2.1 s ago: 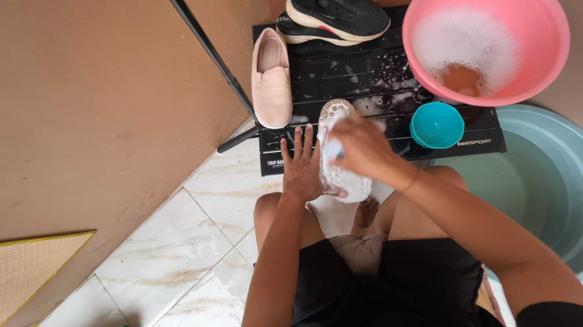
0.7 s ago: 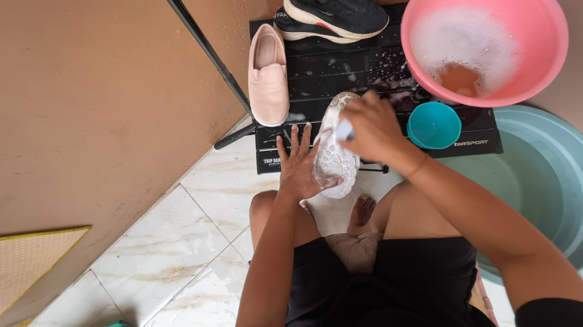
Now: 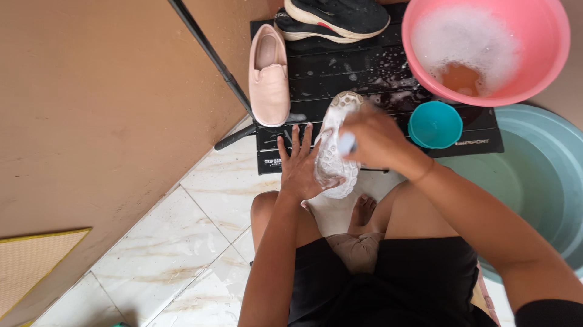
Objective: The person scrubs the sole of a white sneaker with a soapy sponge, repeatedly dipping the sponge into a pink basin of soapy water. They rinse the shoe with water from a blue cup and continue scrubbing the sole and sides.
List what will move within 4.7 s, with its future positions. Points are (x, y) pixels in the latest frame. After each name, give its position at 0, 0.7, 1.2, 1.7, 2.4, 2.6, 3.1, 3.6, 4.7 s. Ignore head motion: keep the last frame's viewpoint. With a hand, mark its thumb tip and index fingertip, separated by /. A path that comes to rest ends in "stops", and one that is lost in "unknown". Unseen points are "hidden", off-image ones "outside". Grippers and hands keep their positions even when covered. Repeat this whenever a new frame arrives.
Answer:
pale blue scrub brush: (347, 143) (346, 172) (343, 146) (352, 126) (343, 181) (345, 159) (347, 148) (351, 139) (347, 172)
left hand: (342, 183)/(327, 132) (342, 185)/(326, 133) (342, 177)/(325, 137) (343, 188)/(325, 137) (334, 190)/(322, 140) (340, 193)/(324, 139) stops
right hand: (345, 157)/(342, 138) (356, 185)/(345, 173) (345, 163)/(336, 139) (347, 142)/(343, 127) (343, 198)/(334, 187) (341, 175)/(336, 162) (338, 163)/(335, 148) (344, 153)/(344, 140) (352, 184)/(342, 175)

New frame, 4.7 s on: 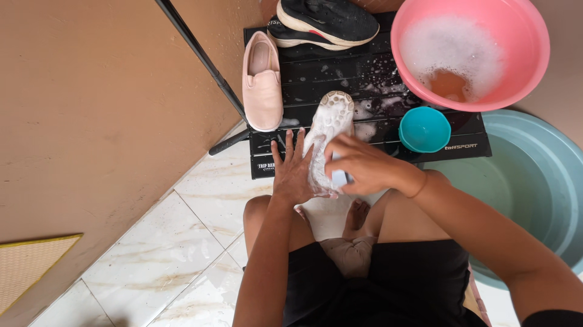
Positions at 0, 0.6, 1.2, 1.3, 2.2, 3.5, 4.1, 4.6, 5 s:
pale blue scrub brush: (340, 176) (331, 177) (330, 181) (337, 138) (335, 165) (333, 183) (349, 135) (333, 188) (364, 139)
left hand: (334, 198)/(319, 140) (333, 195)/(318, 138) (330, 195)/(319, 137) (333, 193)/(316, 141) (327, 197)/(315, 142) (330, 192)/(314, 135) (332, 190)/(315, 134) (327, 187)/(312, 139) (324, 188)/(311, 142)
right hand: (345, 187)/(334, 178) (334, 192)/(325, 180) (333, 192)/(325, 183) (337, 150)/(333, 138) (335, 174)/(328, 165) (332, 197)/(323, 183) (338, 146)/(344, 131) (333, 198)/(328, 190) (349, 144)/(362, 133)

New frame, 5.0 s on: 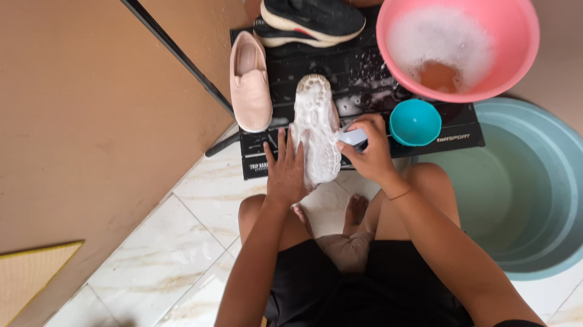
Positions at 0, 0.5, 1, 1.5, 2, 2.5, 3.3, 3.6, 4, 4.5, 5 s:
pink slip-on shoe with white sole: (316, 130) (319, 131) (322, 148) (314, 155) stops
pale blue scrub brush: (353, 137) (363, 140) (379, 139) (338, 138) (336, 134) (320, 162) (319, 172) (319, 166) (331, 141) (335, 137) (342, 131)
left hand: (317, 187)/(302, 142) (312, 133)/(329, 123) (315, 149)/(320, 130) (324, 189)/(293, 148) (334, 186)/(307, 145) (331, 185)/(307, 145) (330, 183)/(307, 145) (328, 182)/(306, 144) (334, 183)/(307, 141) (326, 184)/(306, 145) (327, 185)/(307, 143)
right hand: (338, 142)/(351, 131) (350, 146)/(359, 131) (366, 142)/(377, 127) (323, 149)/(329, 131) (330, 145)/(330, 126) (316, 173)/(311, 150) (314, 189)/(313, 168) (313, 179)/(313, 160) (325, 151)/(330, 134) (326, 148)/(334, 131) (336, 144)/(338, 128)

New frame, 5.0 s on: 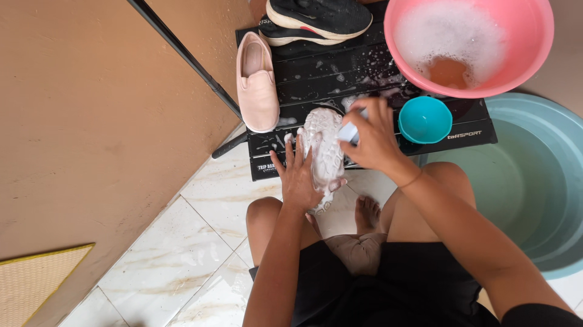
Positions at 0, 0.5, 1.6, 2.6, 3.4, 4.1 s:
pale blue scrub brush: (350, 130) (348, 134) (338, 163) (344, 146) (330, 129) (323, 100)
left hand: (336, 185)/(314, 143) (336, 187)/(314, 146) (328, 188)/(311, 143) (326, 183)/(315, 149) (326, 181)/(316, 151) (329, 182)/(320, 157)
right hand: (344, 143)/(347, 127) (344, 151)/(346, 133) (328, 164)/(330, 144) (333, 173)/(338, 151) (324, 154)/(323, 132) (320, 120)/(326, 100)

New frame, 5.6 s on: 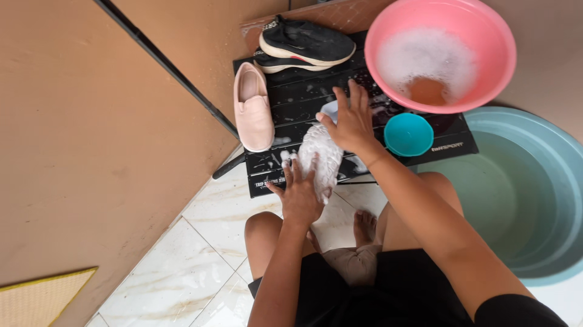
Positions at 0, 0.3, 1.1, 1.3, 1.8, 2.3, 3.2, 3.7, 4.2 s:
pink slip-on shoe with white sole: (317, 165) (318, 159) (249, 175) (239, 181) (274, 154) (300, 150) (311, 147) (314, 158) (314, 158)
teal plastic cup: (408, 134) (404, 133) (434, 168) (418, 159) (442, 152) (362, 147) (327, 140) (477, 171) (451, 222)
left hand: (328, 193)/(316, 161) (331, 183)/(316, 155) (273, 189)/(245, 178) (264, 200)/(232, 185) (298, 170)/(269, 147) (322, 161)/(296, 140) (334, 164)/(301, 131) (305, 151)/(313, 149) (365, 189)/(368, 180)
right hand: (322, 116)/(337, 90) (384, 147)/(406, 128) (422, 186)/(444, 153) (410, 178)/(426, 148) (436, 177)/(447, 131) (360, 176)/(352, 125) (332, 162)/(324, 121) (454, 184)/(496, 155) (440, 229)/(459, 214)

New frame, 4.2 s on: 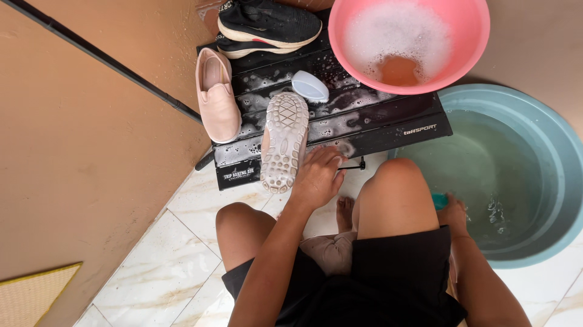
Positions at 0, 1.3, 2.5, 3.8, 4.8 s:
pink slip-on shoe with white sole: (284, 143) (283, 138) (283, 138) (295, 144) (302, 150)
teal plastic cup: (439, 201) (318, 116) (377, 118) stops
left hand: (342, 171)/(344, 162) (302, 171)/(266, 141) (307, 178)/(269, 152) (305, 184)/(277, 156) (313, 165)/(282, 144)
right hand: (428, 208)/(448, 192) (307, 145)/(313, 81) (356, 140)/(366, 123) (308, 185)/(324, 130) (312, 101)/(304, 74)

